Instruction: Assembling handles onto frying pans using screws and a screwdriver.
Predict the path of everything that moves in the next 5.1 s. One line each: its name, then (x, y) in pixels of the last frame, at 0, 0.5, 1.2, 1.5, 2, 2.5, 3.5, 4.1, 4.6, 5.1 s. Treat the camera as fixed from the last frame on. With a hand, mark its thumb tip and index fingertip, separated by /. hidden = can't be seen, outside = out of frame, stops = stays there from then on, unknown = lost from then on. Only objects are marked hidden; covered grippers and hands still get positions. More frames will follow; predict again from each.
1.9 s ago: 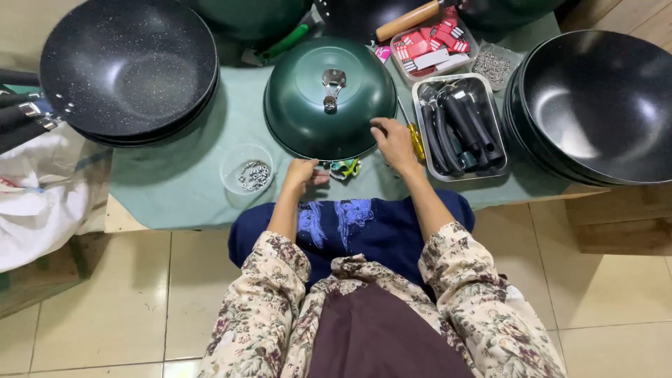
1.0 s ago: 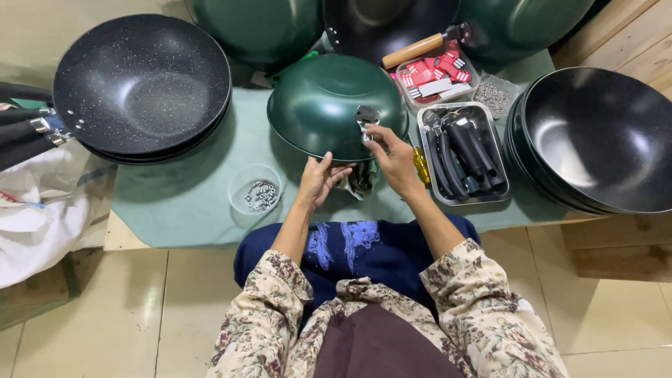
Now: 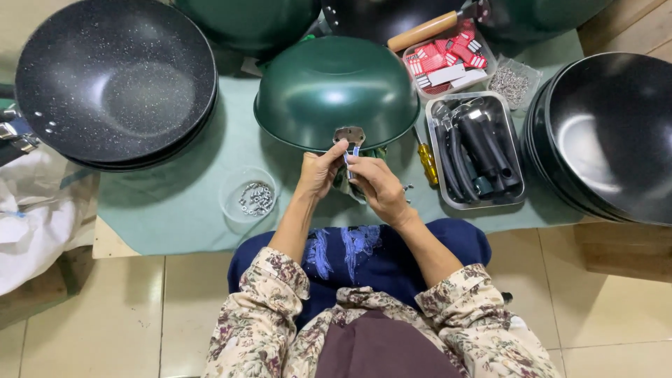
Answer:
small silver screw: hidden hidden hidden hidden (385, 149) (347, 131) (347, 128) (348, 127) (350, 129) hidden
small silver nut: hidden hidden hidden hidden hidden hidden hidden hidden (386, 143) (343, 132)
right hand: (348, 176)/(346, 164) (349, 177)/(347, 164) (415, 181)/(410, 177) (418, 180)/(415, 179) (384, 151)/(392, 153) (352, 138)/(352, 119) (393, 151)/(388, 144) (401, 185)/(407, 178) (386, 144)/(388, 140) (347, 132)/(348, 127)

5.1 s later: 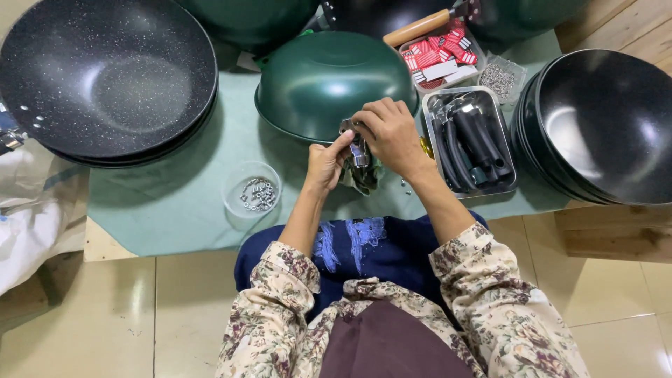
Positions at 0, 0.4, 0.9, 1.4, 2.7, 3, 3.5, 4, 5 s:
metal handle bracket: (356, 144) (355, 143) (356, 143) (355, 137) (353, 138) (353, 142) (353, 138) (348, 139) (345, 136)
small silver screw: hidden hidden hidden hidden hidden hidden hidden (408, 188) (376, 149)
right hand: (354, 123)/(356, 118) (353, 123)/(362, 120) (353, 125)/(363, 120) (379, 123)/(366, 131) (373, 119)/(359, 123) (352, 118)/(352, 118) (367, 122)/(366, 105) (410, 187)/(415, 185) (380, 144)/(383, 138)

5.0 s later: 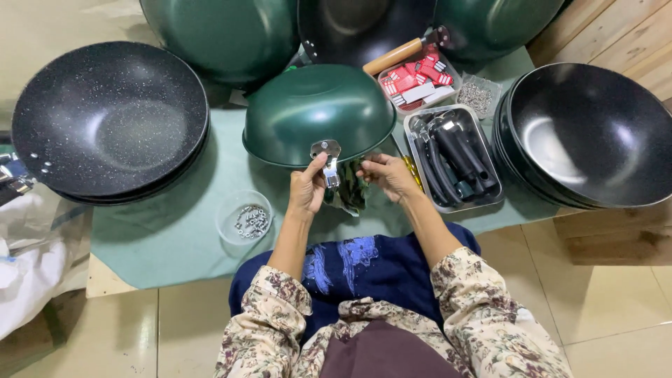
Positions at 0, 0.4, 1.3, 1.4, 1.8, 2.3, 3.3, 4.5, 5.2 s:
small silver screw: (359, 171) (352, 165) (339, 153) (340, 154) (339, 154) (339, 154) (338, 157) hidden hidden
small silver nut: hidden hidden hidden hidden (391, 198) (392, 199) (392, 201) (340, 156) (342, 157)
left hand: (325, 158)/(321, 150) (327, 157)/(323, 149) (328, 157)/(326, 151) (329, 159)/(327, 152) (328, 160)/(326, 154) (327, 163)/(325, 156) (328, 164)/(325, 157) (330, 165)/(328, 159) (332, 165)/(331, 161)
right hand: (361, 166)/(364, 160) (339, 158)/(339, 140) (346, 166)/(343, 152) (352, 166)/(349, 156) (404, 187)/(401, 182) (392, 202)/(392, 200) (399, 202)/(396, 193) (342, 157)/(342, 157) (346, 156)/(345, 155)

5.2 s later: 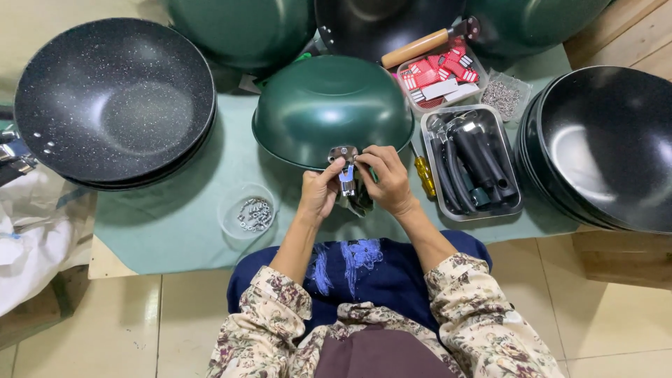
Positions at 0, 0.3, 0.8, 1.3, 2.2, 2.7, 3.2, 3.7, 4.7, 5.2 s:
right hand: (359, 158)/(358, 157) (358, 157)/(356, 155) (354, 158)/(363, 157) (359, 158)/(354, 154) (355, 159)/(359, 154) (354, 161)/(361, 149) (355, 160)/(361, 155) (353, 160)/(357, 153) (358, 158)/(362, 149) (383, 158)/(357, 154)

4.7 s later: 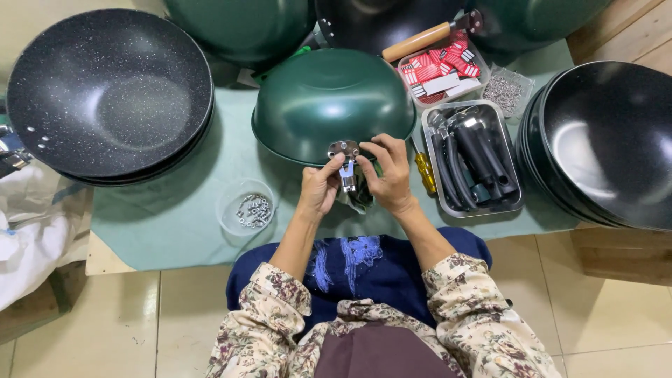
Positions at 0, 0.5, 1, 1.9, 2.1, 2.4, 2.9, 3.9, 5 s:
right hand: (359, 153)/(363, 143) (385, 153)/(358, 149) (388, 153)/(363, 158) (383, 153)/(361, 153) (375, 149)/(364, 145) (361, 153)/(364, 152) (361, 156)/(367, 159) (414, 175)/(414, 170) (361, 161)/(360, 148)

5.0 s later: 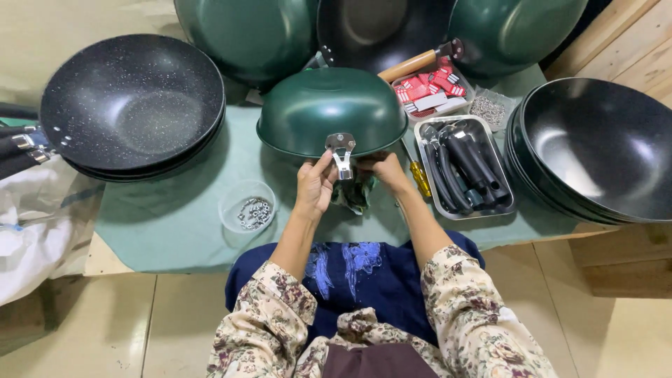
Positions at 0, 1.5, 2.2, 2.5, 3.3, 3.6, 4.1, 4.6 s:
metal handle bracket: (341, 153) (353, 158) stops
small silver nut: hidden hidden hidden hidden hidden (380, 181) (384, 155) (350, 128)
left hand: (330, 151)/(325, 151) (341, 156)/(336, 154) (341, 156)/(339, 155) (341, 158)/(339, 157) (339, 158)/(338, 157) (340, 158)/(338, 158) (334, 155)/(334, 157) (336, 156)/(334, 161)
right hand: (355, 166)/(354, 155) (347, 148)/(339, 150) (351, 150)/(345, 152) (350, 154)/(350, 148) (387, 194)/(393, 186) (383, 184)/(377, 181) (385, 159)/(384, 150) (352, 130)/(346, 121)

